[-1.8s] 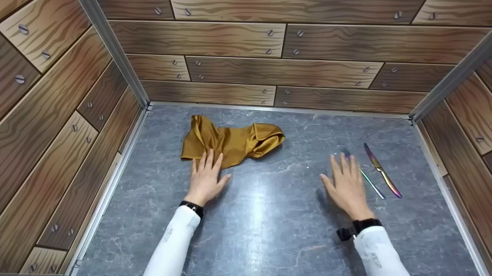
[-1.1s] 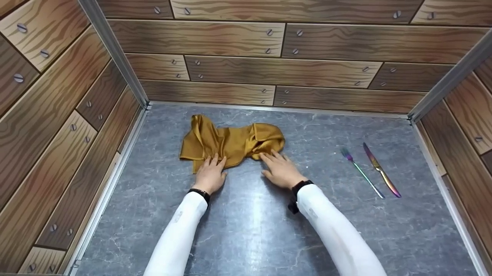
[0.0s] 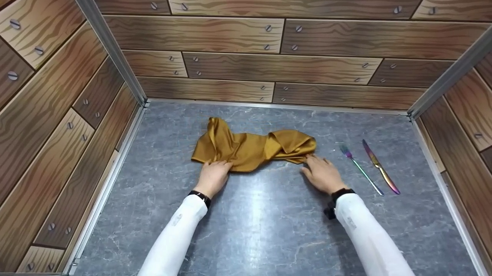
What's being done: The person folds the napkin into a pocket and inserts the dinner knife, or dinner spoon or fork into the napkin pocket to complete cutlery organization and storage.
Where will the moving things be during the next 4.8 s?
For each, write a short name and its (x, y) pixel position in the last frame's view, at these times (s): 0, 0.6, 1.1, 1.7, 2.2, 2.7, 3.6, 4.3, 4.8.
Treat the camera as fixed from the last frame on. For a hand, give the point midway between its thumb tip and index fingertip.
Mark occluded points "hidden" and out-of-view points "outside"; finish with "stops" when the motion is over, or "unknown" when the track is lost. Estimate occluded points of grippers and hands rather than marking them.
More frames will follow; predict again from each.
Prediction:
golden satin cloth napkin: (251, 148) (273, 160) (271, 161) (269, 165) (272, 168) (278, 164) (270, 146) stops
left hand: (237, 171) (242, 163) (235, 152) (231, 175) (239, 180) (231, 143) (228, 117) (246, 160) (249, 177)
right hand: (308, 167) (331, 169) (329, 161) (323, 167) (327, 173) (340, 150) (339, 132) (309, 169) (312, 165)

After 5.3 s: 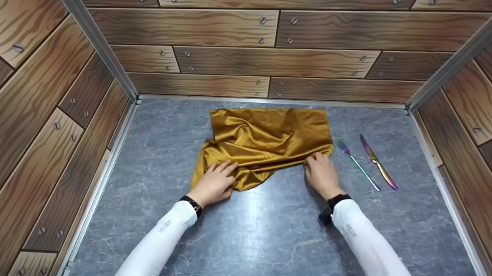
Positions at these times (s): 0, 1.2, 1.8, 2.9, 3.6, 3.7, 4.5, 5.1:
golden satin cloth napkin: (263, 145) (267, 140) (266, 151) (270, 165) stops
left hand: (238, 191) (247, 177) (241, 182) (249, 216) (219, 210) (218, 208) (220, 199) (226, 195)
right hand: (310, 169) (290, 171) (308, 178) (321, 191) stops

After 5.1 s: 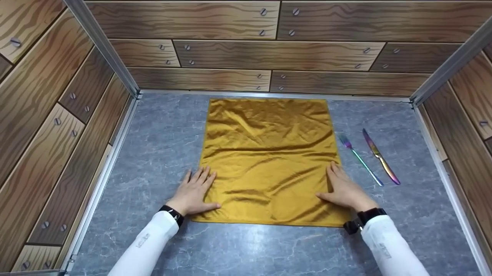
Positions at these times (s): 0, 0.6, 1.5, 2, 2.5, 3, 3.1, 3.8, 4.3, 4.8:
left hand: (226, 190) (227, 172) (229, 151) (238, 147) (252, 151) (252, 152) (252, 151) (229, 122) (222, 121) (228, 130)

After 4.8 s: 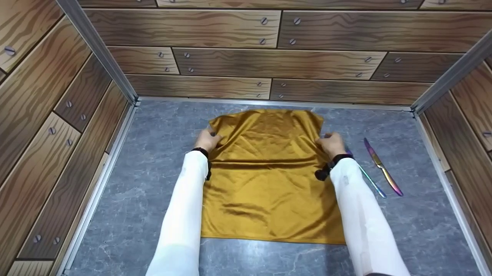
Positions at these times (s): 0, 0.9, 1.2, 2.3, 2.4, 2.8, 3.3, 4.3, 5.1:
golden satin cloth napkin: (269, 173) (270, 175) (270, 175) (273, 175) (273, 175) (272, 174) (272, 172) (271, 168) (273, 157)
left hand: (228, 139) (230, 130) (232, 124) (223, 114) (224, 112) (217, 111) (213, 108) (210, 106) (208, 113)
right hand: (326, 141) (321, 131) (323, 129) (330, 118) (329, 115) (340, 114) (342, 112) (349, 109) (352, 116)

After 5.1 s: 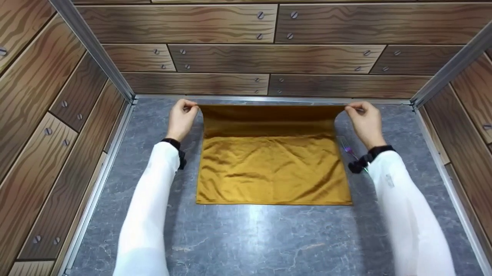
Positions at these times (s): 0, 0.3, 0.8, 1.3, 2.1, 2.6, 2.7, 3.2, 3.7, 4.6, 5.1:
golden satin cloth napkin: (272, 153) (272, 158) (273, 163) (272, 167) (274, 170) (274, 171) (274, 171) (273, 171) (273, 171) (270, 173) (266, 177)
left hand: (206, 111) (205, 118) (203, 146) (203, 172) (207, 194) (210, 201) (210, 202) (210, 199) (210, 202) (205, 206) (202, 208)
right hand: (351, 111) (353, 124) (354, 148) (354, 172) (354, 199) (352, 207) (352, 207) (350, 209) (350, 210) (347, 210) (344, 212)

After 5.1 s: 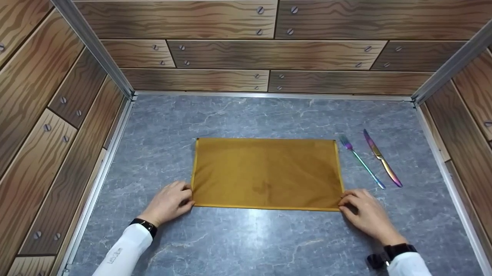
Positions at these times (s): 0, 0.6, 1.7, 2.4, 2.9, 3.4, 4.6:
left hand: (201, 204) (201, 205) (272, 155) (269, 154) (247, 148) (234, 147) (234, 147)
right hand: (344, 209) (345, 213) (273, 154) (274, 154) unknown

